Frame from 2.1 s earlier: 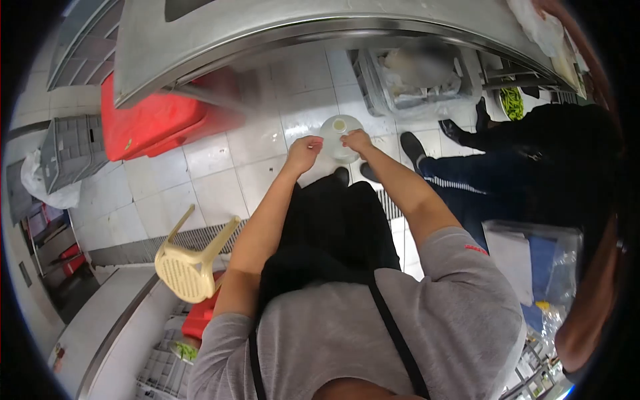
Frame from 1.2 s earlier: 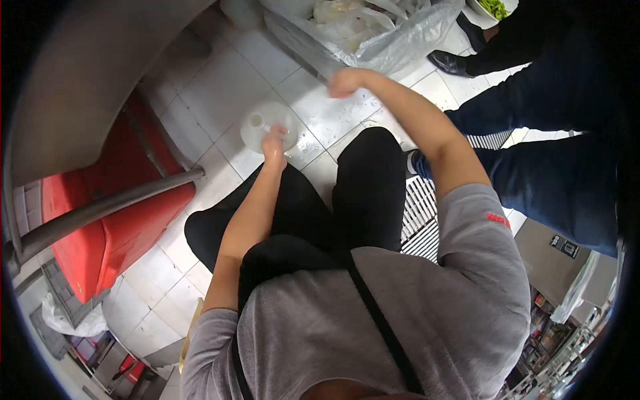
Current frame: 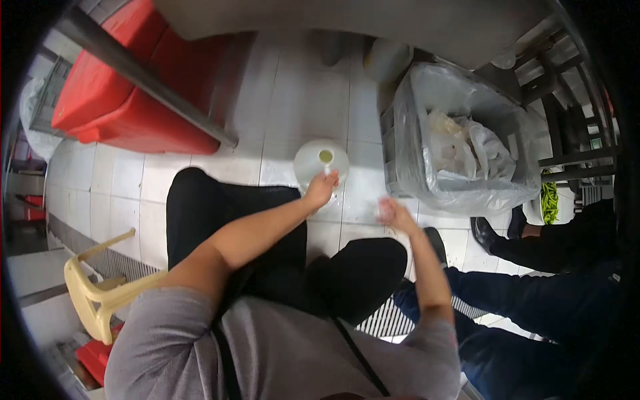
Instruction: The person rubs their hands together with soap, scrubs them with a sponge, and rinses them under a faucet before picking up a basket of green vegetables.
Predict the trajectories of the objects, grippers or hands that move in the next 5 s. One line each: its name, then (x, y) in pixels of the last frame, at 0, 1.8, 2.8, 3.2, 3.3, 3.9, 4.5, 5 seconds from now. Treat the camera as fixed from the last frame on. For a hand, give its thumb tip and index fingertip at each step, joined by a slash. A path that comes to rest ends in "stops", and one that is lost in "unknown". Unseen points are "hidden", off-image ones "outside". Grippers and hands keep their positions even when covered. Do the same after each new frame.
translucent white plastic jug: (321, 165) (345, 101) hidden hidden hidden hidden (362, 100) (362, 100)
left hand: (335, 171)/(335, 183) (132, 241)/(134, 239) outside outside outside outside unknown
right hand: (379, 220)/(379, 203) (340, 147)/(344, 143) (46, 281)/(51, 279) (55, 315)/(56, 309) (57, 309)/(59, 306) (90, 389)/(90, 386) outside unknown

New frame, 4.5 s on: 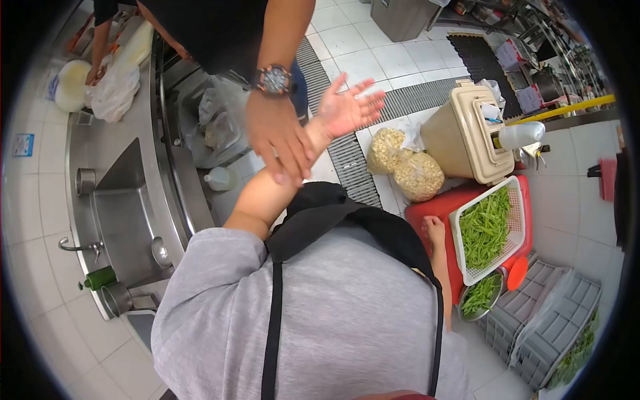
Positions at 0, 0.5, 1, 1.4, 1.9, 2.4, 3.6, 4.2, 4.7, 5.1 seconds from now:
left hand: (343, 73)/(372, 83) (359, 98)/(408, 99) (272, 155)/(317, 132) (156, 212)/(170, 188) (116, 263)/(118, 251) (95, 248)/(91, 252) (80, 238)/(77, 228) (86, 241)/(86, 235) (75, 234)/(76, 231) (77, 238)/(77, 229)
right hand: (426, 217)/(424, 218) (449, 233)/(447, 234) (428, 203)/(426, 204) (324, 172)/(325, 174) (154, 186)/(159, 187) (89, 216)/(95, 219) (90, 240)/(88, 234) (92, 259)/(92, 263) (87, 237)/(88, 236) (80, 235)/(75, 231)

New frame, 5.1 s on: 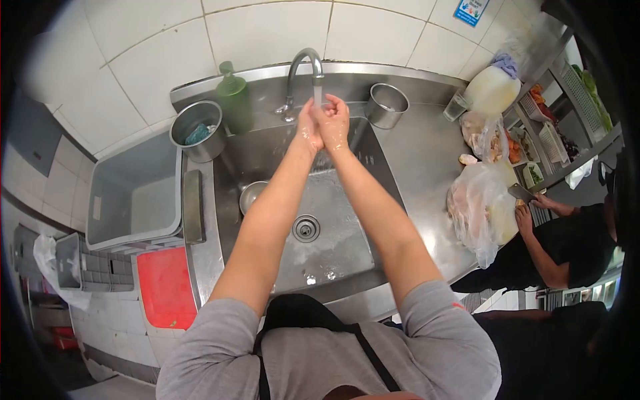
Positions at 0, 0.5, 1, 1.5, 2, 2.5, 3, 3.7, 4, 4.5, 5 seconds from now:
left hand: (313, 97)/(330, 106) (297, 87)/(322, 88) (330, 123)/(332, 124) (331, 112)/(326, 122) (314, 109)/(317, 118) (320, 111)/(322, 118) (317, 108)/(323, 118) (326, 100)/(333, 106) (334, 134)/(309, 119) (305, 117)/(331, 123) (319, 100)/(324, 106)
right hand: (316, 111)/(327, 99) (293, 128)/(277, 134) (300, 127)/(297, 127) (332, 107)/(328, 117) (312, 104)/(310, 113) (317, 108)/(306, 114) (317, 106)/(307, 114) (318, 102)/(302, 105) (311, 90)/(298, 95) (321, 102)/(309, 102) (298, 129)/(301, 115)

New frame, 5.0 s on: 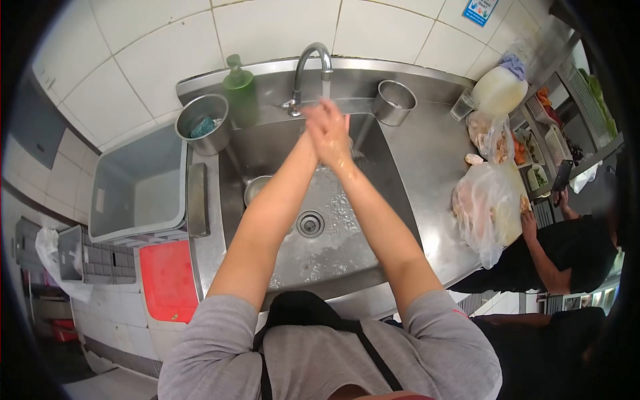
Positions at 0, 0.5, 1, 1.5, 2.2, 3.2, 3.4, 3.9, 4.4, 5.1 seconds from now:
left hand: (327, 95)/(332, 102) (312, 136)/(307, 143) (285, 97)/(282, 102) (303, 258)/(306, 245) (299, 282)/(297, 285) (315, 356)/(321, 354) (307, 380)/(311, 377) outside (294, 383)/(297, 377) (292, 387)/(294, 383)
right hand: (306, 123)/(309, 110) (317, 144)/(309, 148) (313, 219)/(312, 221) (337, 251)/(340, 244) (370, 340)/(380, 334) outside (176, 382)/(176, 380) (161, 360)/(160, 358) (184, 384)/(183, 380) outside

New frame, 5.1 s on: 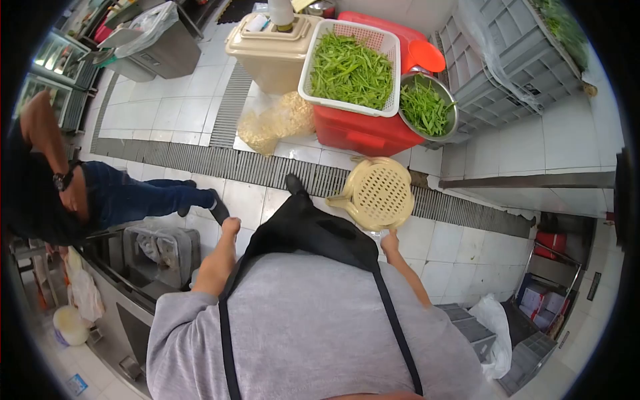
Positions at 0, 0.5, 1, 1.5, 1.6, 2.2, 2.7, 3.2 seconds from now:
white plastic basket of green vegetables: (351, 68) (351, 68) (351, 68) (352, 66) (353, 66) (364, 35) (348, 26) (340, 48)
left hand: (238, 221)/(238, 221) (244, 135)/(243, 135) (274, 95)/(273, 98) (310, 69)/(306, 70) (311, 62)/(305, 68) (298, 35)/(298, 40) (282, 39)/(284, 44) (285, 47)/(285, 54)
right hand: (385, 232)/(389, 226) (337, 119)/(330, 126) (359, 75)/(361, 77) (395, 87)/(401, 84) (394, 86)/(399, 86) (410, 72)/(409, 77) (406, 58)/(403, 62) (390, 70)/(390, 78)

